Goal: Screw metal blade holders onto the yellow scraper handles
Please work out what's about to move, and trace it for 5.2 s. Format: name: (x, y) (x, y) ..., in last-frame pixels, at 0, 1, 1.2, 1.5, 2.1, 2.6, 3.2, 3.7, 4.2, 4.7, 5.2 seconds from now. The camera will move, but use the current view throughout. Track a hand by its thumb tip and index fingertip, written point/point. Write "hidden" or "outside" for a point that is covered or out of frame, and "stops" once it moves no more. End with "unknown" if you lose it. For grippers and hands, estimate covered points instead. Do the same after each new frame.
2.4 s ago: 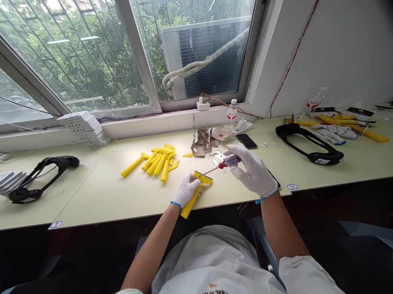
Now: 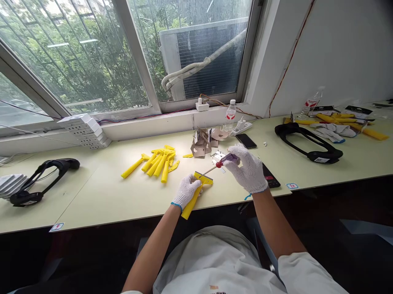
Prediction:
right hand: (225, 163)/(226, 152) (232, 160)/(229, 141) (227, 162)/(227, 143) (226, 163)/(227, 143) (221, 165)/(224, 147) (226, 163)/(227, 145) (229, 161)/(225, 148) (225, 162)/(225, 149) (226, 163)/(224, 148) (228, 163)/(223, 147) (224, 166)/(221, 152)

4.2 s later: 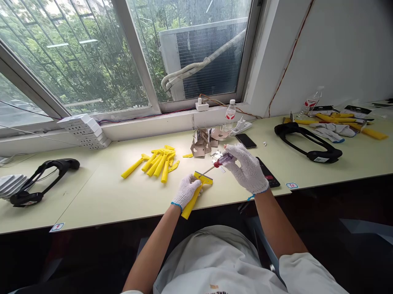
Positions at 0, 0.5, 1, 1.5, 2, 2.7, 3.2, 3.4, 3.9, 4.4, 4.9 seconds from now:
right hand: (225, 163)/(224, 148) (227, 162)/(223, 147) (224, 165)/(221, 152) (225, 165)/(224, 152) (229, 164)/(225, 146) (228, 162)/(225, 146) (223, 161)/(227, 152) (222, 162)/(228, 154) (227, 164)/(225, 157) (225, 155)/(229, 148) (223, 155)/(227, 148)

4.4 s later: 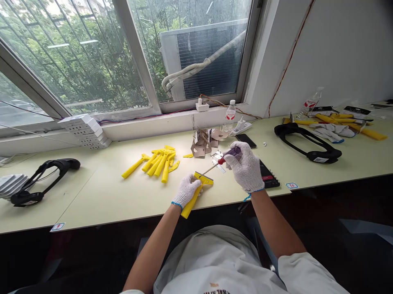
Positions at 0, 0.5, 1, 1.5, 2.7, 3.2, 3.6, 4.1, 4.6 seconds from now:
yellow scraper with metal blade: (193, 197) (193, 196) (193, 195) (192, 193) (194, 187) (189, 185) (183, 183) (184, 188) (185, 181)
red and purple screwdriver: (221, 161) (220, 161) (221, 159) (243, 144) (230, 162) stops
black printed cardboard sleeve: hidden hidden hidden hidden hidden hidden hidden (204, 159) (194, 185)
left hand: (201, 182)/(200, 182) (201, 182)/(200, 181) (200, 179)/(198, 178) (199, 177)/(197, 176) (198, 182)/(192, 171) (194, 178)/(186, 166) (187, 174)/(185, 169) (179, 168)/(180, 172) unknown
right hand: (225, 155)/(229, 148) (223, 155)/(227, 148) (226, 154)/(230, 148) (241, 146)/(243, 143) (225, 160)/(228, 159) unknown

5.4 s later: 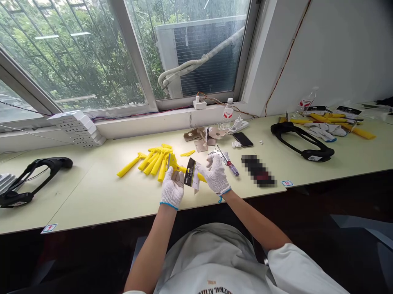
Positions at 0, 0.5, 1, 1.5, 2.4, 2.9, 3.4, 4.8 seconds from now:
yellow scraper with metal blade: (184, 170) (183, 168) (192, 169) (209, 175) (195, 167) (190, 162) (178, 133) (182, 138)
black printed cardboard sleeve: (192, 174) (191, 174) (195, 169) (196, 164) (208, 160) (200, 158) (181, 130) (192, 136)
left hand: (172, 168)/(172, 165) (170, 166)/(169, 163) (184, 168)/(182, 166) (175, 168)/(189, 161) (185, 174)/(183, 171) (188, 160)/(194, 156) (186, 135)/(183, 130) (195, 135)/(191, 130)
right hand: (198, 165)/(200, 162) (195, 171)/(196, 170) (196, 177)/(196, 175) (197, 171)/(198, 174) (208, 163)/(213, 165) unknown

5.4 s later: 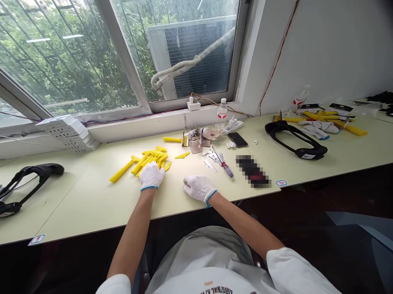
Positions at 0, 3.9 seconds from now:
left hand: (163, 167)/(157, 166) (190, 184)/(190, 183)
right hand: (183, 187)/(187, 184) (194, 175)/(198, 171)

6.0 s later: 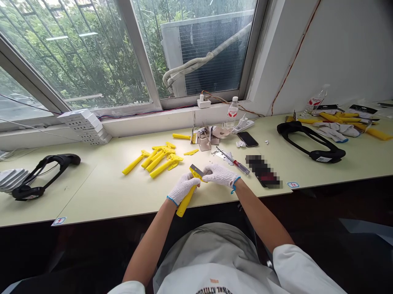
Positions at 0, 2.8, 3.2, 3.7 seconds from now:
left hand: (200, 182)/(199, 184) (197, 178)/(196, 180) (196, 176)/(194, 178) (194, 175)/(194, 174)

